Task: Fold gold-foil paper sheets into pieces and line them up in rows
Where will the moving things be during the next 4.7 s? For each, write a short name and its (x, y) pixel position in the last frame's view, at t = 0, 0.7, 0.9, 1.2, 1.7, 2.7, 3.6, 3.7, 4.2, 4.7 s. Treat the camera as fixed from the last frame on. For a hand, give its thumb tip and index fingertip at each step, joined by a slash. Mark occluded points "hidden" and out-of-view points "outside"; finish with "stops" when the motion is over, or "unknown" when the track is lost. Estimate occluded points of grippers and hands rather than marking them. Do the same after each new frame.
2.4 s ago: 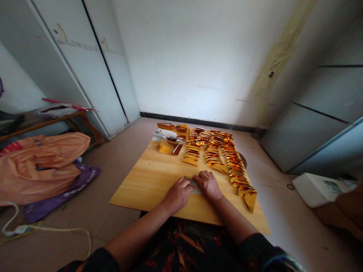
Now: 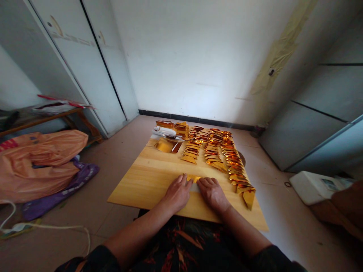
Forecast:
left hand: (186, 189)/(192, 179) (189, 190)/(193, 180) (188, 190)/(193, 180) (187, 190)/(192, 180) (185, 191)/(188, 183) (183, 180)/(186, 178) (185, 181)/(188, 180) (185, 182)/(188, 180) (183, 180)/(187, 179) (182, 176)/(186, 175)
right hand: (200, 188)/(197, 184) (211, 187)/(206, 184) (199, 193)/(197, 185) (199, 191)/(198, 183) (199, 191)/(198, 183) (199, 185)/(198, 186) (188, 189)/(190, 175) (187, 188)/(190, 176) (202, 186)/(204, 177) (203, 182)/(204, 174)

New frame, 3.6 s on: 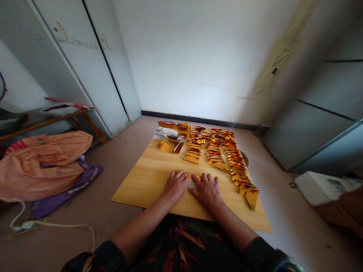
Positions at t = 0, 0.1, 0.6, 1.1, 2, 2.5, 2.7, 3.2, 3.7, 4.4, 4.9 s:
left hand: (187, 182)/(190, 180) (187, 182)/(190, 181) (185, 180)/(189, 179) (184, 177)/(188, 175) (192, 190)/(195, 186) stops
right hand: (190, 189)/(192, 175) (189, 188)/(192, 176) (204, 186)/(206, 177) (205, 183)/(206, 174) (201, 187)/(199, 180) (201, 188)/(198, 185) (200, 186)/(198, 186) (201, 184)/(200, 185) (199, 181)/(200, 183) (200, 181)/(200, 182) (203, 180)/(199, 180)

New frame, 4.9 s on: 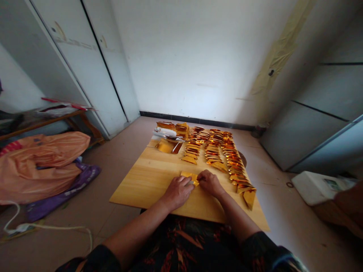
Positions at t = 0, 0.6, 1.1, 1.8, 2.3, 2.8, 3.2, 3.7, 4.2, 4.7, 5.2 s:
left hand: (190, 189)/(194, 187) (188, 182)/(188, 183) (187, 180)/(187, 183) (187, 185)/(188, 183) (188, 182)/(186, 185) (186, 181)/(186, 185) (182, 186)/(188, 187) (181, 186)/(187, 187) (182, 189)/(186, 188) (183, 189)/(190, 185) (183, 189)/(190, 185)
right hand: (202, 180)/(198, 180) (197, 183)/(193, 185) (191, 186)/(188, 185) (192, 187)/(188, 184) (193, 185)/(190, 186) (193, 183)/(190, 184) (192, 184)/(190, 184) (192, 179)/(193, 183) (192, 178)/(193, 180) stops

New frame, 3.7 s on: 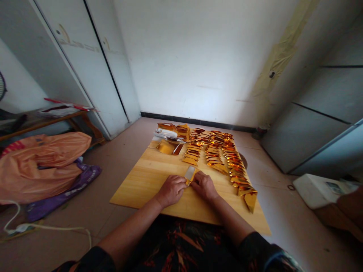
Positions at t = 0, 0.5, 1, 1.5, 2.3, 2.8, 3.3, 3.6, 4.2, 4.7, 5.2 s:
left hand: (182, 188)/(187, 189) (182, 190)/(187, 189) (184, 190)/(191, 187) (183, 191)/(190, 187) (183, 183)/(183, 185) (182, 180)/(183, 182) (183, 183)/(184, 186) (185, 188)/(187, 187) (185, 186)/(185, 187) (185, 187)/(186, 187) (186, 188)/(191, 185)
right hand: (193, 181)/(194, 185) (192, 179)/(194, 181) (193, 180)/(194, 182) (195, 180)/(194, 181) (193, 184)/(193, 186) (194, 189)/(193, 189) (194, 189)/(195, 191) (195, 189)/(195, 190) (192, 188)/(194, 189) (197, 185)/(197, 188) (196, 182)/(195, 184)

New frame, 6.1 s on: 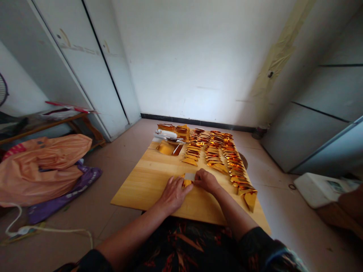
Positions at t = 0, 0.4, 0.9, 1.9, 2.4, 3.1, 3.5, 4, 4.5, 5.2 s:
left hand: (185, 190)/(192, 185) (186, 191)/(192, 185) (186, 188)/(187, 187) (181, 185)/(182, 186) stops
right hand: (196, 182)/(196, 181) (198, 181)/(196, 180) (198, 181)/(193, 182) (192, 188)/(191, 188) (193, 185)/(188, 186) (187, 184)/(187, 185) (187, 184)/(188, 183) (187, 188)/(184, 187) (188, 191)/(186, 193) (189, 184)/(188, 185)

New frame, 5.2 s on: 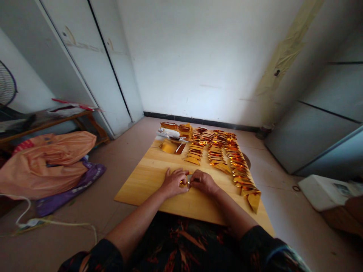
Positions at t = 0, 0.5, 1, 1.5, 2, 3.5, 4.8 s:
gold-foil paper sheet: (187, 182) (187, 182) (188, 182) (188, 182) (189, 181) (189, 179) (193, 179)
left hand: (187, 189)/(185, 185) (187, 189)/(186, 184) (187, 188)/(186, 185) (187, 186)/(189, 186) (187, 186)/(189, 186) (184, 185)/(190, 183) (185, 177)/(188, 176)
right hand: (192, 183)/(190, 184) (191, 182)/(191, 184) (192, 182)/(190, 182) (192, 182)/(191, 183) (196, 180)/(194, 181) (189, 187)/(190, 189) (202, 180)/(200, 182)

